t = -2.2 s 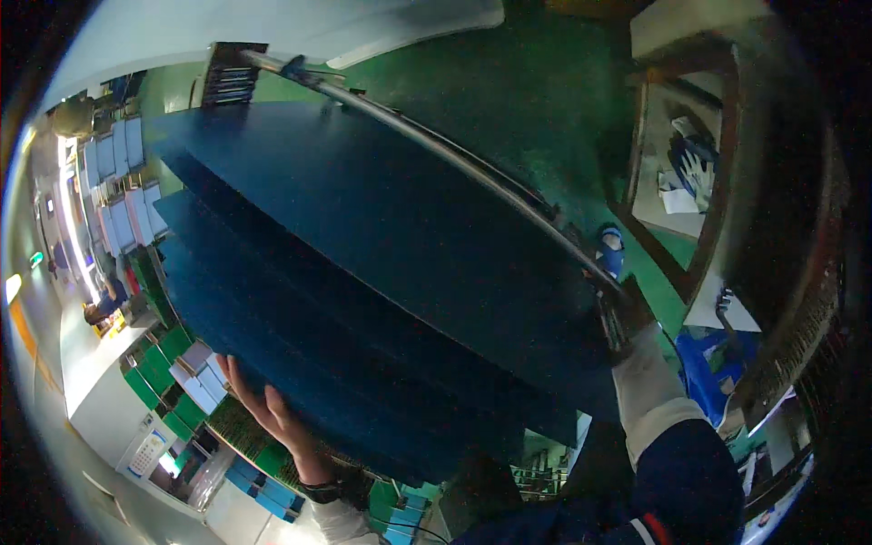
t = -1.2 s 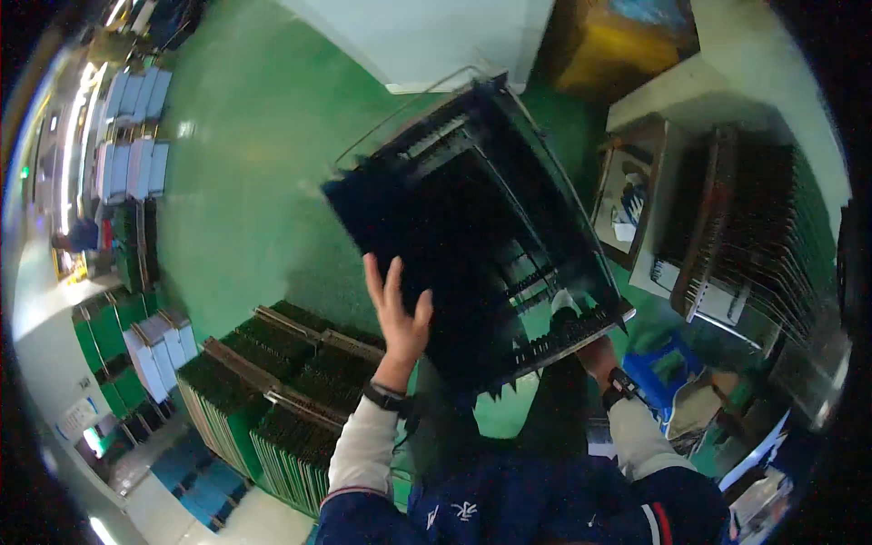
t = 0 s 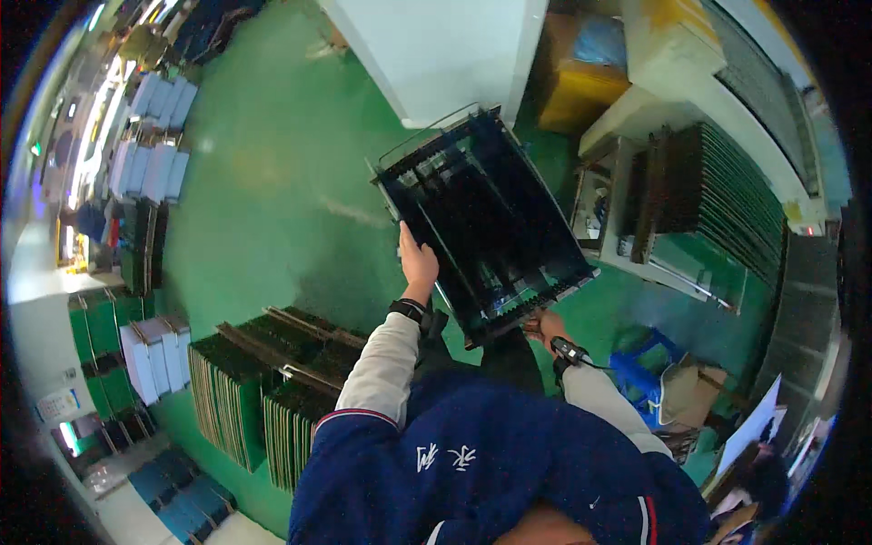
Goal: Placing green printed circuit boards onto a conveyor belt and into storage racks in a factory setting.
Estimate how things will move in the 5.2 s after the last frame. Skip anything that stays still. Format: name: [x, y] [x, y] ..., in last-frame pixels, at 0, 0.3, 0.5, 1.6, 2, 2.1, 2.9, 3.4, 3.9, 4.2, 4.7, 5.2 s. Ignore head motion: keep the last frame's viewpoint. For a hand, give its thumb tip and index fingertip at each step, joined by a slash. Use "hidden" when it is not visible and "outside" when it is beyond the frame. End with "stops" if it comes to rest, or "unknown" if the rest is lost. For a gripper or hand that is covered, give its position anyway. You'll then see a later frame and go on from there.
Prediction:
metal rack of dark blue circuit boards: [484, 225] [481, 225] [485, 222] [514, 214] [518, 237] [511, 208] [516, 214] [529, 211] [520, 215] [517, 217] [511, 207] [503, 199]
left hand: [424, 244]/[401, 222] [417, 247]/[395, 222] [421, 243]/[402, 218] [454, 213]/[453, 197] [442, 112]/[432, 107] [446, 102]/[438, 101] [442, 136]/[454, 130] [469, 118]/[472, 121] [462, 121]/[462, 125] [452, 123]/[455, 125] [437, 108]/[447, 106] [398, 200]/[409, 199]
right hand: [538, 309]/[531, 315] [525, 304]/[516, 309] [512, 312]/[507, 310] [517, 338]/[511, 338] [518, 341]/[517, 337] [516, 338]/[515, 334] [514, 328]/[516, 327] [516, 324]/[518, 319] [502, 337]/[502, 333] [496, 339]/[494, 339] [505, 307]/[502, 307] [482, 350]/[477, 354]

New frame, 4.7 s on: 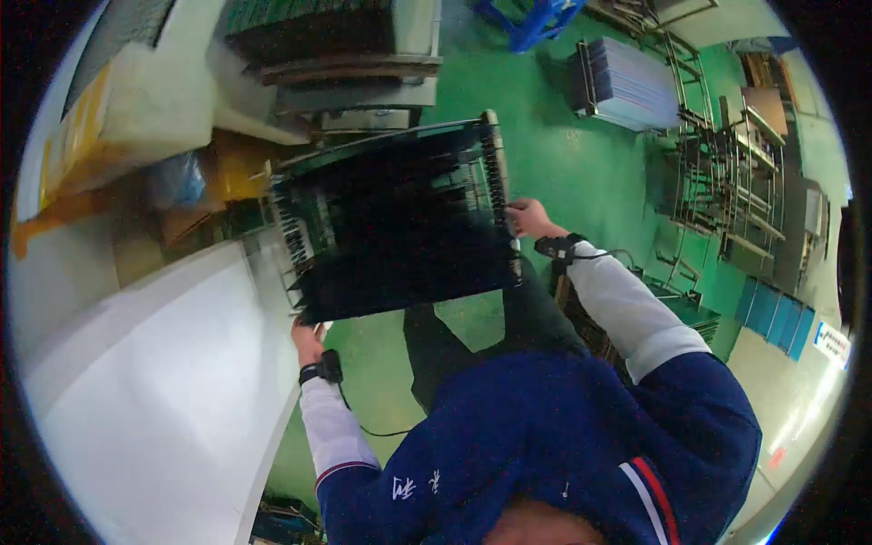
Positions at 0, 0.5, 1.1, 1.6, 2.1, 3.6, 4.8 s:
metal rack of dark blue circuit boards: [398, 221] [391, 232] [394, 237] [403, 238] [397, 236] [390, 232] [390, 232]
left hand: [315, 322]/[309, 312] [423, 343]/[419, 330] [460, 305]/[456, 301] [509, 302]/[500, 300] [509, 286]/[501, 284] [511, 256]/[506, 258] [544, 148]/[537, 154]
right hand: [506, 208]/[506, 209] [551, 219]/[554, 221] [558, 182]/[562, 185] [477, 127]/[482, 129] [461, 149]/[460, 143] outside outside

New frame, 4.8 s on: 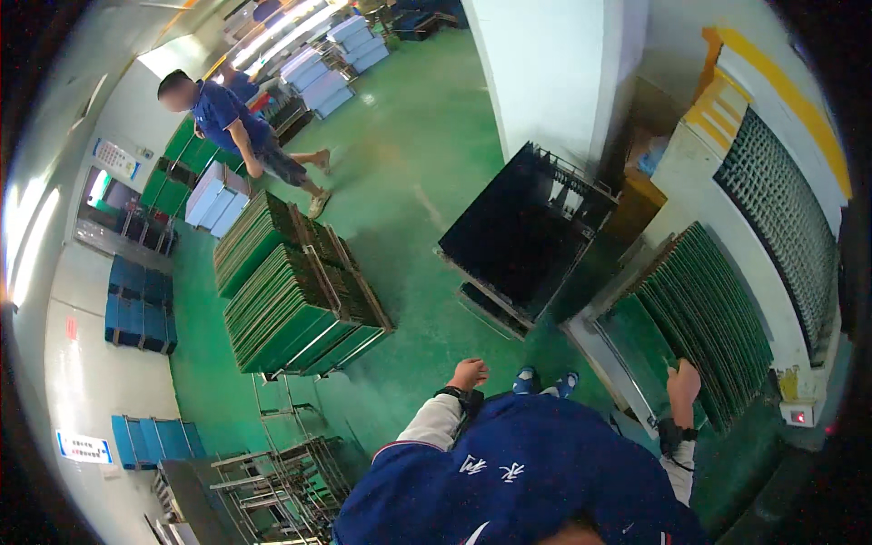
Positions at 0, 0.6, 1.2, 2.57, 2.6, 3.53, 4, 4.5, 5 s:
green circuit board: [646, 347] [648, 354] [775, 300] [815, 202] stops
left hand: [483, 362]/[482, 359] [474, 367]/[475, 365] [478, 365]/[478, 363] [520, 380]/[515, 374] [519, 380]/[514, 373] [481, 373]/[482, 372] [469, 378]/[471, 375] [466, 381]/[469, 380] [487, 367]/[488, 366]
right hand: [671, 372]/[682, 362] [691, 375]/[702, 361] [798, 385]/[800, 374] [796, 243]/[791, 240] [794, 245]/[788, 241] [678, 376]/[686, 361] [671, 372]/[679, 358] [682, 355]/[691, 347] [686, 358]/[695, 348]

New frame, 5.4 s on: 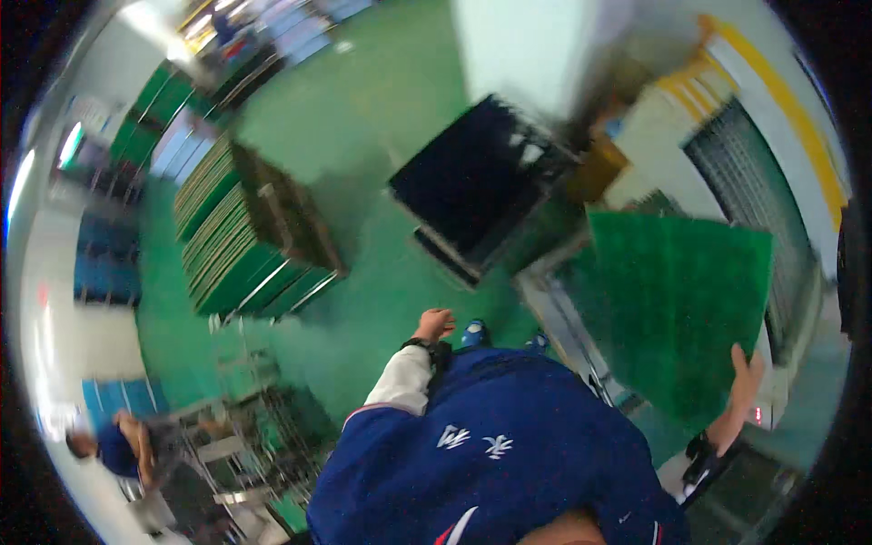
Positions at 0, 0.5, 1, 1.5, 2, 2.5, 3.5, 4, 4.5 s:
green circuit board: [681, 307] [743, 262] [761, 237] [764, 230] [761, 214] stops
green circuit board: hidden hidden hidden hidden hidden [616, 311] [599, 318] [602, 316] [602, 310]
left hand: [447, 311]/[449, 310] [452, 309]/[452, 307] [450, 311]/[449, 312] [465, 333]/[461, 319] [457, 317]/[457, 316] [449, 314]/[449, 315] [409, 321]/[412, 320] stops
right hand: [739, 344]/[739, 339] [761, 352]/[760, 348] [756, 294]/[751, 290] [750, 278]/[744, 277] [673, 317]/[669, 308] [633, 346]/[640, 328] [633, 334]/[642, 327] [637, 328]/[649, 321] [640, 324]/[648, 319]

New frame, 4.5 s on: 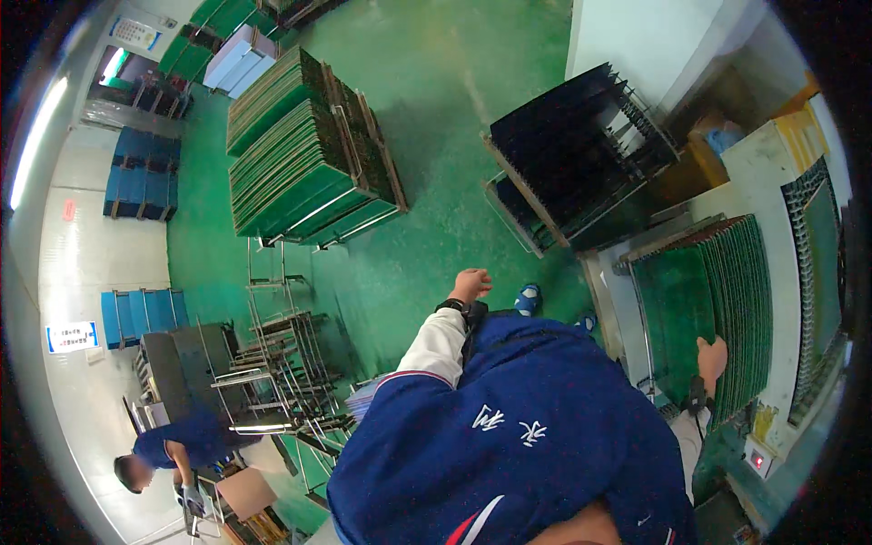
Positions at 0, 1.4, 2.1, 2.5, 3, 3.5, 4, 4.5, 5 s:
green circuit board: [674, 317] [720, 339] [800, 329] [806, 333] [811, 333] [815, 332] [817, 329] stops
left hand: [485, 270]/[486, 270] [519, 291]/[517, 290] [534, 298]/[533, 286] [534, 285]/[531, 280] [532, 280]/[529, 279] [530, 283]/[527, 282] [530, 297]/[526, 288] [531, 289]/[526, 287] [532, 289]/[527, 288]
right hand: [703, 342]/[709, 339] [747, 381]/[756, 368] [765, 400]/[769, 393] [762, 369]/[758, 367] [767, 356]/[759, 350] [772, 351]/[766, 346] [775, 346]/[769, 342] [777, 343]/[771, 340] [781, 338]/[775, 335]

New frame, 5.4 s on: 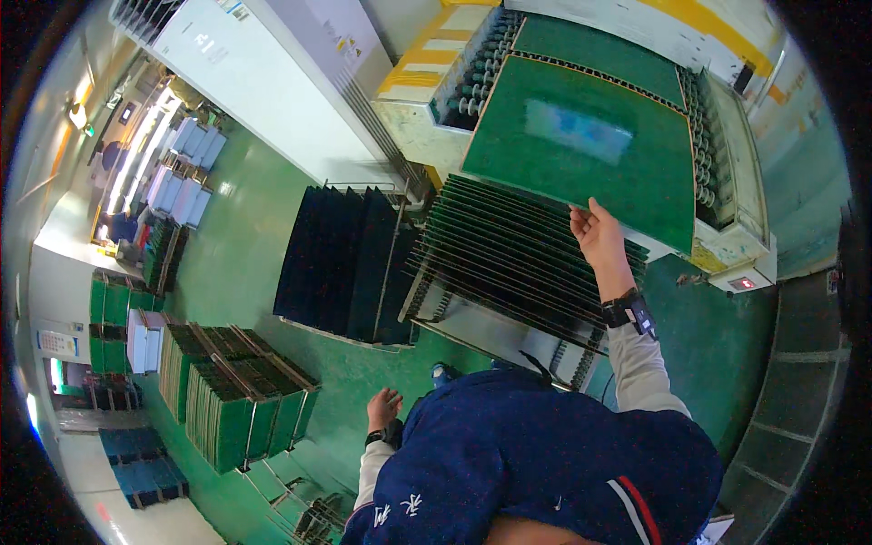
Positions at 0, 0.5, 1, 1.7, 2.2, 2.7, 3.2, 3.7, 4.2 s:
green circuit board: [586, 143] [582, 138] [545, 139] stops
left hand: [384, 390]/[388, 388] [399, 400]/[393, 392] [390, 395]/[394, 394] [381, 385]/[386, 384] stops
right hand: [594, 200]/[588, 205] [591, 192]/[587, 193] [555, 231]/[543, 236] [499, 329]/[499, 315] [497, 327]/[498, 311] [500, 328]/[504, 310] [510, 313]/[517, 307] stops

